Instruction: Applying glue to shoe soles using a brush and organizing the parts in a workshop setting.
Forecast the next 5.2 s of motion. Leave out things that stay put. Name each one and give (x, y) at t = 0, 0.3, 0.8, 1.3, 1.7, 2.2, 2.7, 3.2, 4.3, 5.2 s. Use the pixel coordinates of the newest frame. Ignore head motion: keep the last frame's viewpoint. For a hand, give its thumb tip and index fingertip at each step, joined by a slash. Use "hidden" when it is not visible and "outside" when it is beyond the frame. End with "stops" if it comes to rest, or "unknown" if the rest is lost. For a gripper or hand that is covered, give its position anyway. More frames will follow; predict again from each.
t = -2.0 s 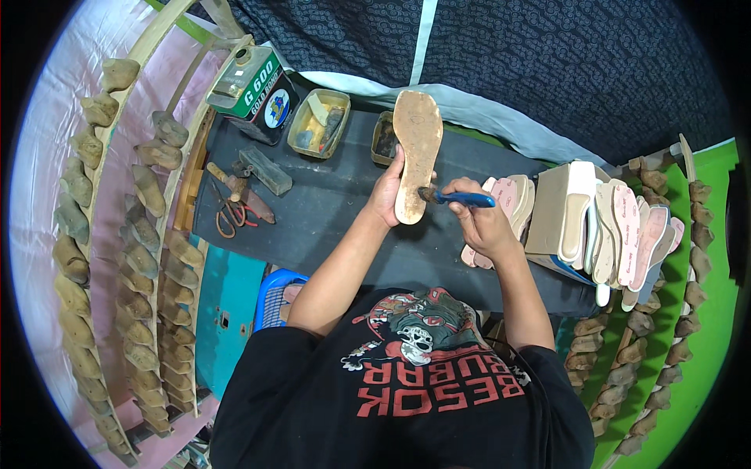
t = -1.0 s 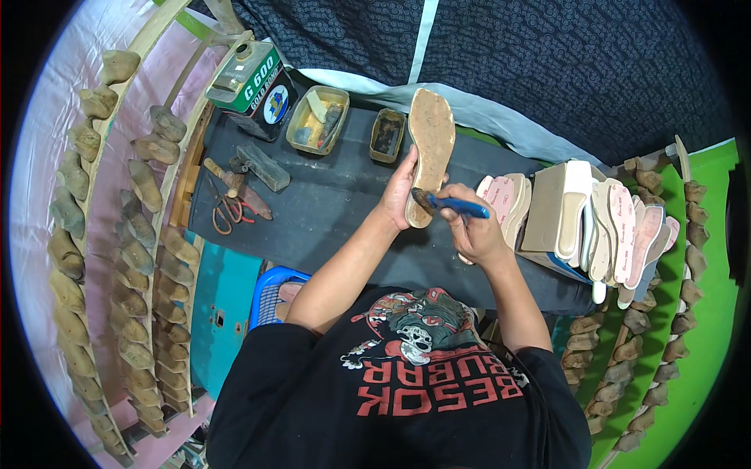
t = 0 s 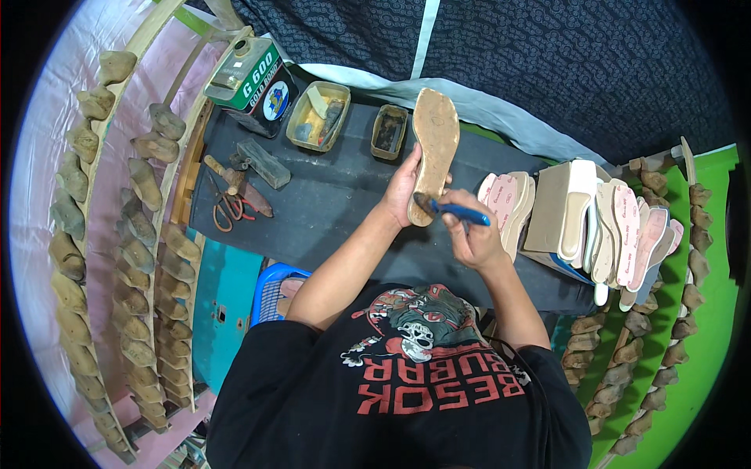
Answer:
tan insole: (433, 155) (426, 149) (419, 143) (407, 137) (352, 130) (354, 152) (357, 148) (351, 158) (325, 271) (312, 328)
blue-handled glue brush: (452, 210) (457, 214) (461, 204) (455, 204) (455, 177) (412, 149) (397, 154) stops
left hand: (413, 145)/(444, 153) (405, 138)/(436, 146) (395, 135)/(427, 139) (385, 130)/(416, 130) (330, 127)/(360, 122) (336, 152)/(362, 147) (341, 148)/(366, 144) (334, 158)/(360, 150) (321, 275)/(326, 261) (311, 329)/(312, 324)
right hand: (444, 215)/(445, 203) (445, 221)/(446, 210) (448, 209)/(449, 201) (444, 208)/(448, 202) (452, 177)/(449, 169) (411, 150)/(409, 144) (402, 162)/(403, 148) (410, 171)/(432, 143) (347, 265)/(334, 239) (324, 325)/(316, 317)

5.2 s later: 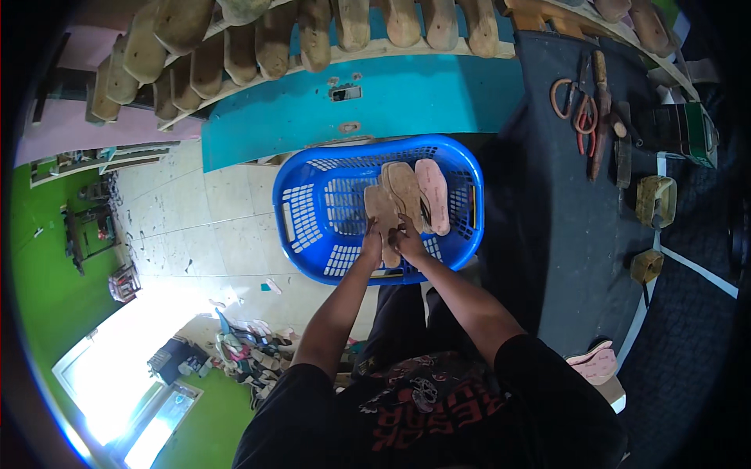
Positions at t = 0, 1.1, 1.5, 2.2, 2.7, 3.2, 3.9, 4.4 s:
tan insole: (383, 223) (399, 196) stops
pink printed insole: (593, 367) (593, 367) (593, 367) (590, 362) (593, 360) (603, 339) (590, 306) (594, 300)
left hand: (378, 221)/(378, 214) (439, 252)/(434, 258) (584, 300)/(577, 306) (584, 351)/(580, 339) (591, 357)/(588, 344) (596, 344)/(595, 341) (593, 291)/(590, 312) (594, 287)/(591, 303)
right hand: (394, 234)/(393, 216) (466, 279)/(465, 267) (538, 331)/(541, 318) (574, 359)/(589, 364) (577, 365)/(590, 365) (592, 353)/(602, 350) (628, 282)/(636, 273) (639, 291)/(640, 282)

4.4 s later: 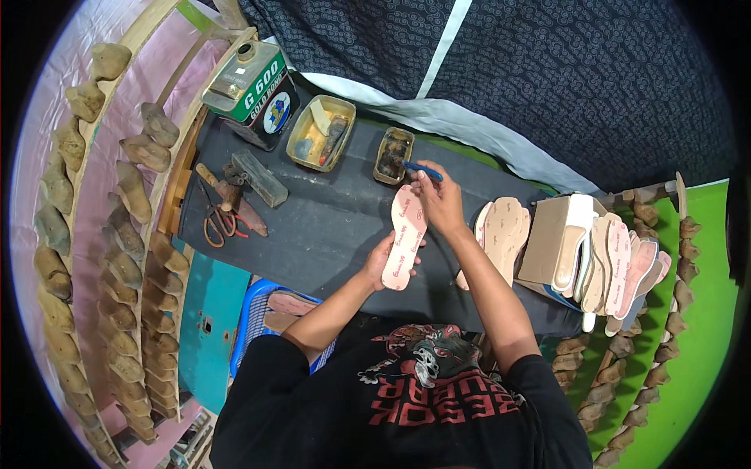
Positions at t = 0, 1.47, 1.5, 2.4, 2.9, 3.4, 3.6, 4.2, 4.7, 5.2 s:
blue-handled glue brush: (420, 170) (425, 169) (425, 169) (467, 189) (487, 212) (487, 229) (487, 232) (489, 226) (489, 227) (487, 242)
pink printed insole: (405, 237) (407, 239) (407, 239) (421, 242) (434, 255) (445, 269) stops
left hand: (393, 231)/(417, 232) (393, 234)/(418, 239) (393, 234)/(418, 239) (406, 234)/(430, 244) (420, 247)/(443, 260) (429, 263)/(450, 274) (427, 262)/(448, 270) (431, 263)/(448, 261) stops
right hand: (421, 175)/(418, 165) (433, 168)/(427, 165) (433, 168)/(427, 165) (483, 182)/(471, 191) (500, 206)/(488, 208) (486, 235)/(482, 226) (486, 238)/(481, 229) (487, 232)/(485, 222) (486, 234)/(484, 223) (482, 249)/(482, 238)

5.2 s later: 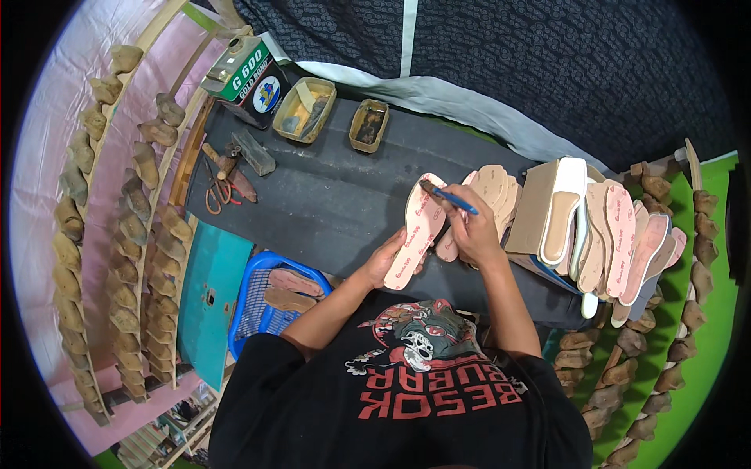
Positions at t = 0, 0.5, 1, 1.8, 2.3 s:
blue-handled glue brush: (449, 197) (450, 203) (458, 189) (409, 159) (385, 134)
pink printed insole: (419, 231) (423, 233) (422, 233) (387, 221) (357, 214)
left hand: (403, 231)/(424, 229) (408, 235)/(427, 229) (405, 235)/(424, 229) (370, 224)/(388, 215) (341, 218)/(360, 211)
right hand: (448, 207)/(446, 194) (446, 212)/(449, 198) (454, 198)/(455, 186) (407, 167)/(406, 153) (380, 138)/(383, 131)

